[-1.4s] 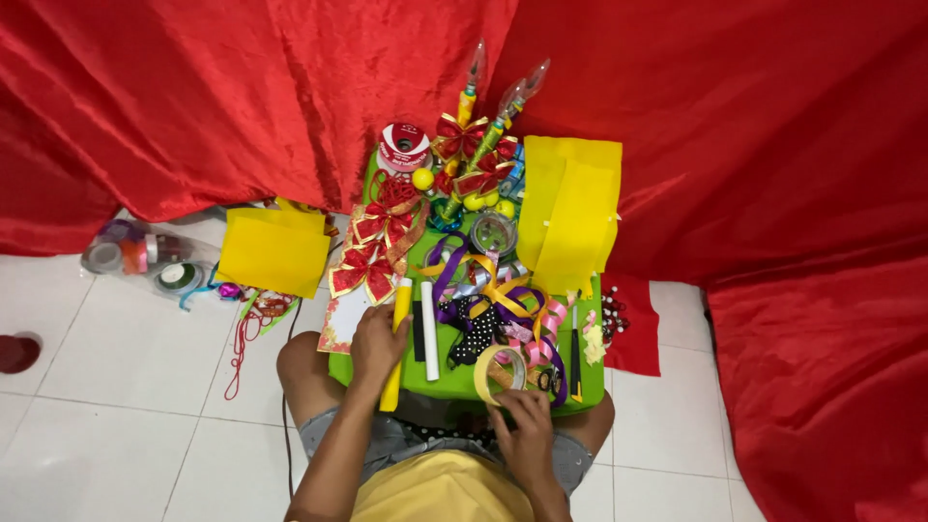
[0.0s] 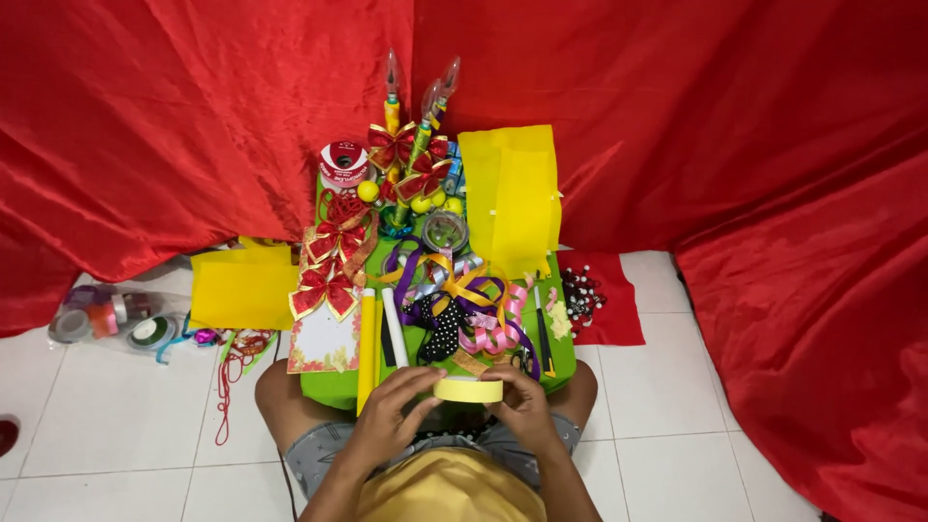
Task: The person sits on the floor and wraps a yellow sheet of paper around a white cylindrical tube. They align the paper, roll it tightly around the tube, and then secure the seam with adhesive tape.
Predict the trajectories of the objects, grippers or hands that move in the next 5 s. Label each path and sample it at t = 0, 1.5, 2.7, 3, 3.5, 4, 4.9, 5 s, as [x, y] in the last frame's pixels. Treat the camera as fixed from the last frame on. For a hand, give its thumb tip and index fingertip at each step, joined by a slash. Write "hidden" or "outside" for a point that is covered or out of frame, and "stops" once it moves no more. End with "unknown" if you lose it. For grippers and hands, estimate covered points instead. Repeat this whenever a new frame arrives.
yellow masking tape roll: [468, 390] [437, 364] [459, 398] [454, 406] [452, 409] [451, 413] [462, 382] [462, 383]
left hand: [438, 402]/[445, 370] [449, 391]/[443, 392] [430, 403]/[450, 374] [432, 414]/[454, 388] [432, 415]/[450, 390] [414, 404]/[444, 396] [437, 400]/[440, 383] [438, 400]/[438, 384]
right hand: [485, 397]/[483, 378] [444, 413]/[450, 377] [479, 410]/[471, 396] [470, 424]/[467, 403] [465, 427]/[464, 407] [463, 431]/[463, 409] [460, 418]/[467, 399] [460, 420]/[467, 399]

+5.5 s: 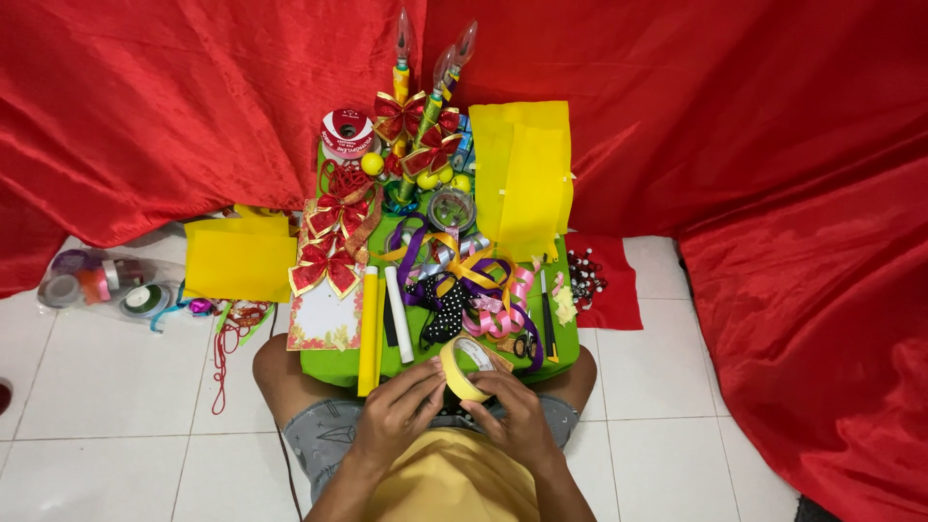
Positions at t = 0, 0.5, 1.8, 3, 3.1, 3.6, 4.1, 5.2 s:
yellow masking tape roll: [467, 368] [463, 370] [462, 370] [481, 406] [472, 398] [421, 350] [401, 328] [418, 329]
black-handled craft knife: [548, 319] [548, 319] [548, 319] [548, 319] [548, 319] [547, 314] [566, 321] [459, 379]
left hand: [441, 386]/[444, 375] [430, 376]/[429, 365] [433, 374]/[434, 367] [465, 432]/[472, 416] [461, 429]/[466, 410] [411, 366]/[420, 373] [382, 346]/[413, 349] [421, 360]/[427, 358]
right hand: [463, 405]/[472, 386] [457, 408]/[467, 389] [455, 406]/[463, 390] [503, 401]/[491, 386] [510, 383]/[497, 361] [549, 339]/[556, 324] [573, 356]/[577, 341] [486, 390]/[477, 378]

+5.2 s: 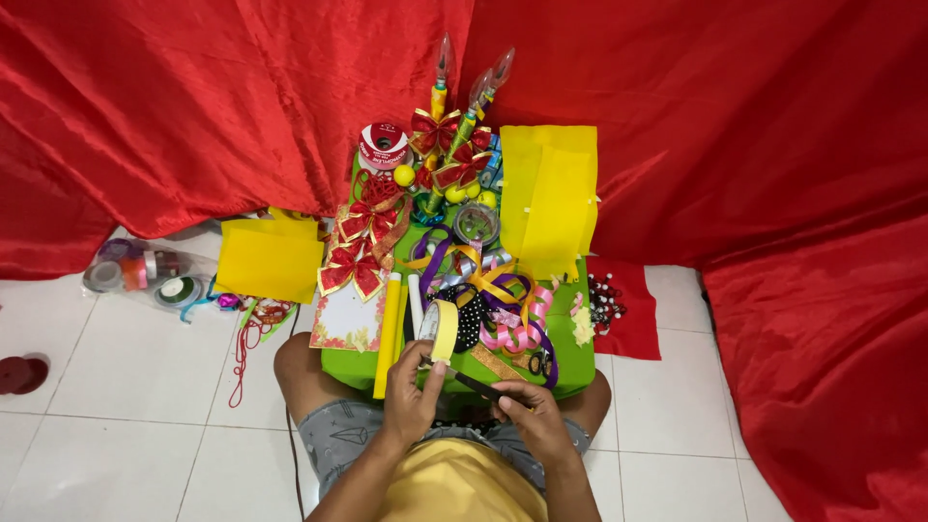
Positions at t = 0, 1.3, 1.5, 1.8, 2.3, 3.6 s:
yellow masking tape roll: [441, 332] [420, 328] [424, 337] [431, 348] [465, 387] [563, 358]
black-handled craft knife: [476, 386] [524, 365] [574, 343] [568, 339] [559, 338] [559, 338]
small piece of masking tape: hidden [432, 358] [432, 364] [440, 376] hidden [418, 367]
left hand: [442, 362]/[447, 362] [424, 354]/[433, 356] [428, 362]/[439, 358] [436, 374]/[445, 369] [458, 406]/[465, 419] [417, 368]/[433, 368]
right hand: [501, 400]/[492, 387] [538, 388]/[536, 371] [577, 367]/[579, 353] [571, 364]/[572, 351] [525, 379]/[532, 350] [585, 357]/[585, 354]

